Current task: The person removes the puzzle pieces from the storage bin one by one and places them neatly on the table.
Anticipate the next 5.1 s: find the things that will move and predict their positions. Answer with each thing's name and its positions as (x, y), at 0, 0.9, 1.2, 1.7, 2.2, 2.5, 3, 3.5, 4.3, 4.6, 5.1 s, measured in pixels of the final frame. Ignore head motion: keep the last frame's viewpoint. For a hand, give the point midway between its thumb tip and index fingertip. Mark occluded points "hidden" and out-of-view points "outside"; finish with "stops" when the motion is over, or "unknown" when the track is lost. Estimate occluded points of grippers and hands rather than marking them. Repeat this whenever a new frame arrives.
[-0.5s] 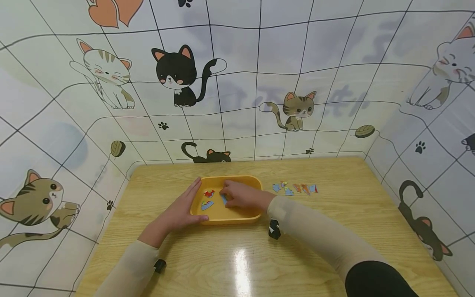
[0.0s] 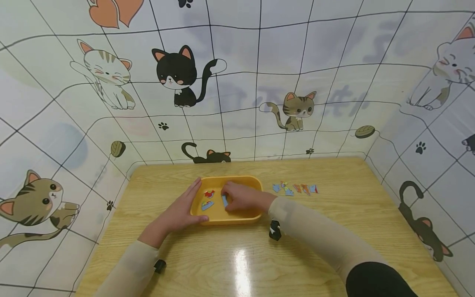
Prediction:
light blue puzzle piece: (226, 200) (234, 191) (241, 188) (254, 187) (266, 184) (274, 184) (292, 181) (310, 179) (323, 182) (323, 183) (322, 187)
right hand: (227, 203) (234, 192) (241, 190) (254, 188) (266, 185) (275, 185) (293, 182) (310, 180) (323, 182) (323, 183) (323, 188)

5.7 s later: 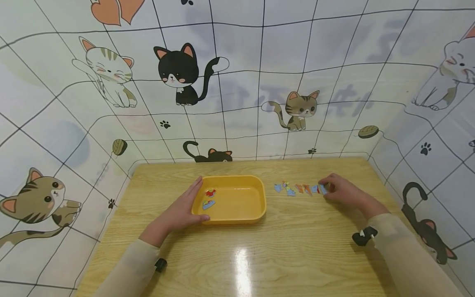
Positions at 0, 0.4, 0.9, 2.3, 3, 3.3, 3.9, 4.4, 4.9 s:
right hand: (324, 190) (324, 187) (301, 178) (221, 197) (213, 204) (213, 205) stops

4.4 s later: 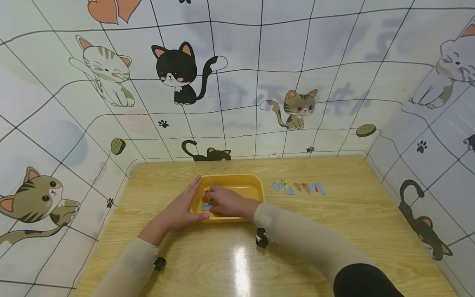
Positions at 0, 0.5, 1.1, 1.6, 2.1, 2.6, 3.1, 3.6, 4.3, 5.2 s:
blue and yellow puzzle piece: (207, 206) (208, 207) (210, 203) (215, 193) (231, 182) (250, 177) (269, 171) (294, 169) (320, 171) (330, 183)
right hand: (209, 206) (211, 207) (212, 204) (218, 195) (234, 184) (253, 178) (271, 171) (297, 171) (324, 172) (335, 183)

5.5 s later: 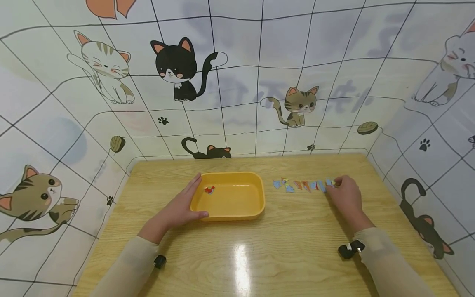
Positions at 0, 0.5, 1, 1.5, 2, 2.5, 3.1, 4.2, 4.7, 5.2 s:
right hand: (335, 183) (335, 183) (335, 184) (335, 185) (328, 177) (287, 171) (240, 180) (212, 191) (212, 193) (211, 196)

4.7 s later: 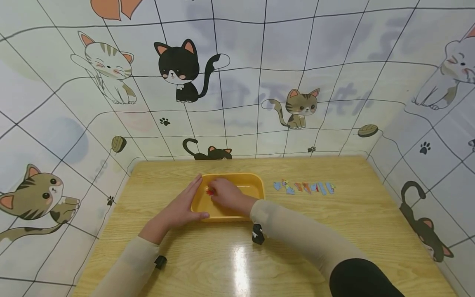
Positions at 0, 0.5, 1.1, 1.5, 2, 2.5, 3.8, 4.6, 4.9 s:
red and yellow puzzle piece: (211, 191) (211, 194) (212, 196) (213, 191) (221, 184) (236, 178) (283, 172) (315, 172) (326, 174)
right hand: (213, 194) (212, 197) (214, 198) (214, 196) (220, 188) (235, 180) (283, 173) (315, 172) (325, 174)

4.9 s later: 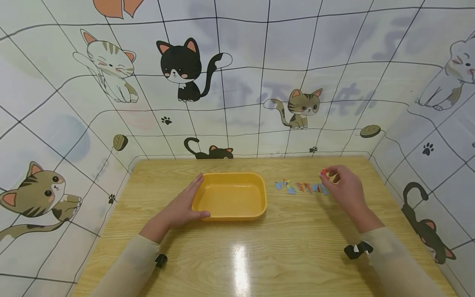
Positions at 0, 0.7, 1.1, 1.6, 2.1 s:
red and yellow puzzle piece: (328, 174) (345, 178) (349, 179) (350, 180) (347, 185)
right hand: (327, 174) (344, 178) (348, 180) (349, 181) (347, 186)

